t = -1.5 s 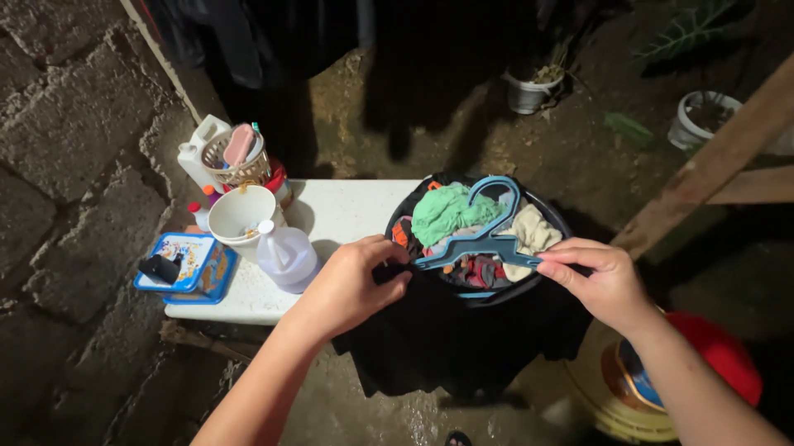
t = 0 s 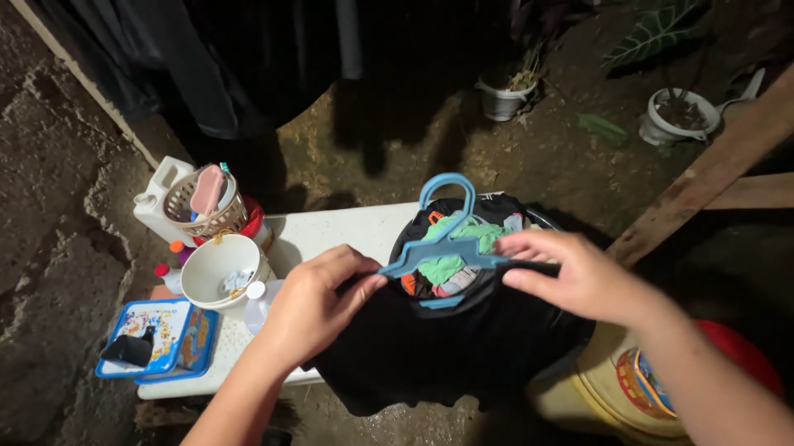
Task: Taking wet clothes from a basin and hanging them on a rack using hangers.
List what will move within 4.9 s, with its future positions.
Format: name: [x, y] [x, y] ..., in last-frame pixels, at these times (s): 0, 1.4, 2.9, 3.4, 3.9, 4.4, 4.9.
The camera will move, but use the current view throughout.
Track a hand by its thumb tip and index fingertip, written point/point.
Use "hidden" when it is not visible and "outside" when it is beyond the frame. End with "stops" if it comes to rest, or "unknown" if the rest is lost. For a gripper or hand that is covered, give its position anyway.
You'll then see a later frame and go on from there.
black T-shirt: [447, 353] [431, 325] outside outside outside [348, 80] [348, 80]
blue plastic hanger: [447, 250] [431, 198] hidden hidden hidden hidden hidden
left hand: [381, 284]/[374, 271] [348, 242]/[340, 223] unknown
right hand: [510, 277]/[499, 251] [527, 245]/[514, 219] unknown

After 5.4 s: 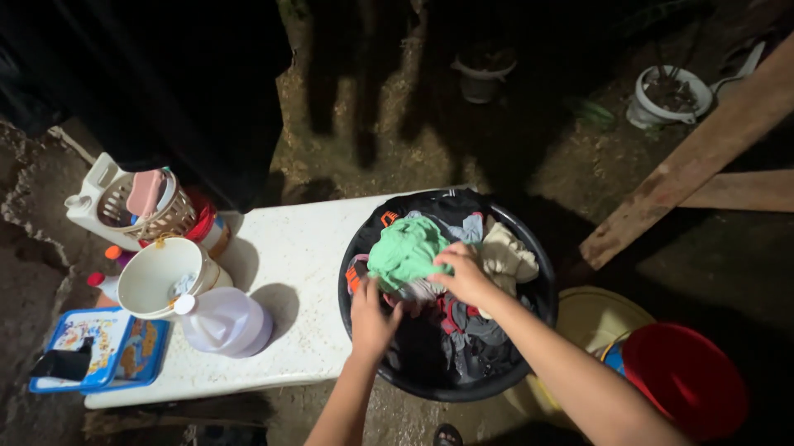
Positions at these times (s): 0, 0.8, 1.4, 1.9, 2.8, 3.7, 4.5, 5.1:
mint green T-shirt: [407, 253] [477, 260] [503, 289] [480, 264] [480, 338] [483, 339] [492, 268] [453, 360]
left hand: [400, 305]/[380, 278] [372, 208]/[376, 180] [482, 271]/[472, 217] [462, 177]/[440, 189] [445, 386]/[440, 386] [434, 348]/[435, 346] [460, 227]/[463, 219] [446, 377]/[446, 381]
right hand: [431, 280]/[438, 267] [551, 240]/[541, 225] [515, 206]/[501, 200] [560, 245]/[552, 228] [467, 378]/[465, 366] [456, 349]/[453, 344] [542, 238]/[522, 226] [457, 359]/[462, 362]

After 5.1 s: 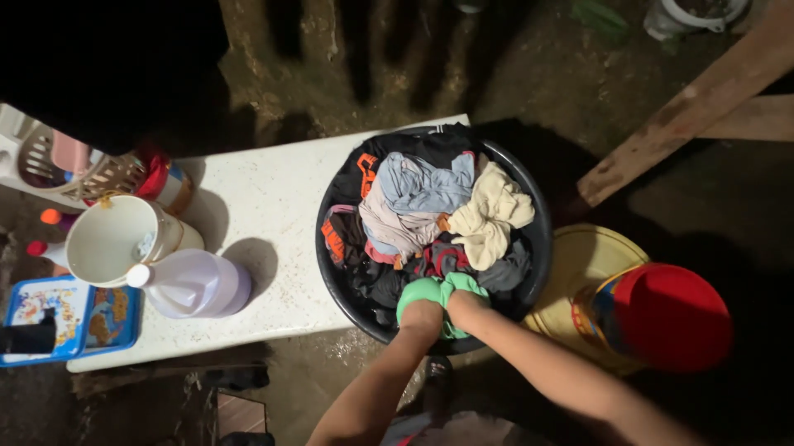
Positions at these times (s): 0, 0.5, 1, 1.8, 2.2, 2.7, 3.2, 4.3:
mint green T-shirt: [440, 297] [443, 297] [515, 150] [472, 222] [471, 184] [489, 170] [467, 203] [479, 201]
left hand: [433, 313]/[433, 316] [416, 281]/[419, 269] [580, 59]/outside [435, 249]/[370, 182] [488, 247]/[417, 178] [449, 182]/[443, 170] [438, 237]/[428, 210] [516, 238]/[523, 201]
right hand: [444, 296]/[449, 297] [470, 289]/[460, 275] [472, 244]/[477, 180] [454, 214]/[448, 178] [445, 177]/[463, 134] [530, 135]/[538, 107] [516, 158]/[500, 151] [438, 146]/[439, 166]

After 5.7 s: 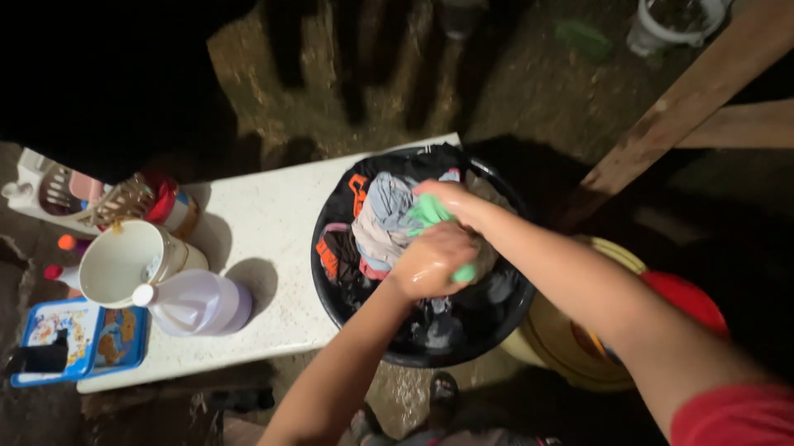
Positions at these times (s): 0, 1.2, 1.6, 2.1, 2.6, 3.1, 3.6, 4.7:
mint green T-shirt: [440, 229] outside outside outside outside outside outside outside
left hand: [464, 282]/[475, 260] outside outside outside outside outside outside outside
right hand: [417, 190]/[415, 202] outside outside outside outside outside outside unknown

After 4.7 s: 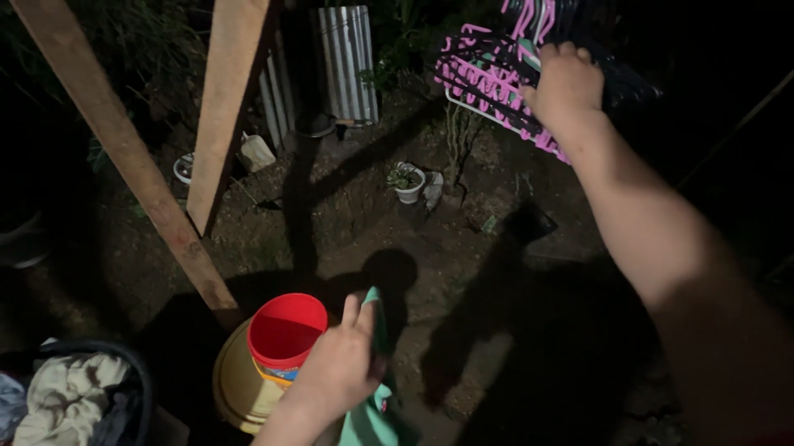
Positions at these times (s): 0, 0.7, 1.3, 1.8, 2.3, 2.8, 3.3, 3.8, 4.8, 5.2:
mint green T-shirt: [372, 403] [323, 387] outside outside outside outside outside outside outside outside
black plastic hanger: hidden [465, 163] [365, 366] [280, 385] [244, 417] outside outside outside outside outside
left hand: [374, 366]/[367, 298] [278, 363]/[292, 307] [251, 423]/[274, 347] outside outside outside outside outside outside outside
right hand: [523, 92]/[544, 65] [532, 215]/[529, 229] [420, 386]/[413, 368] [335, 424]/[330, 410] outside outside outside outside outside outside

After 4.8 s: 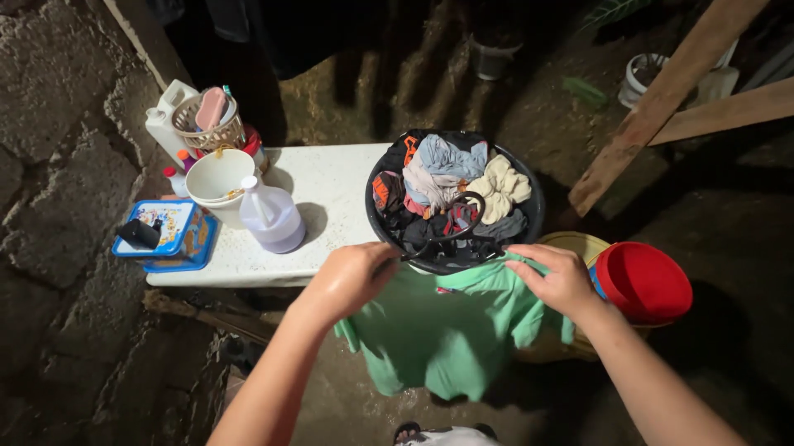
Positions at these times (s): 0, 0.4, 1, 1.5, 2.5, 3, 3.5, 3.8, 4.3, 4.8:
mint green T-shirt: [447, 322] [439, 308] [435, 298] [440, 262] outside outside outside outside outside outside
black plastic hanger: [457, 243] [456, 236] [457, 232] [464, 169] outside hidden hidden hidden hidden hidden
left hand: [394, 268]/[396, 255] [417, 265]/[414, 243] [399, 255]/[397, 237] [380, 185]/[371, 173] unknown
right hand: [513, 263]/[515, 248] [507, 257]/[507, 243] [507, 260]/[504, 253] [564, 254]/[554, 244] outside unknown

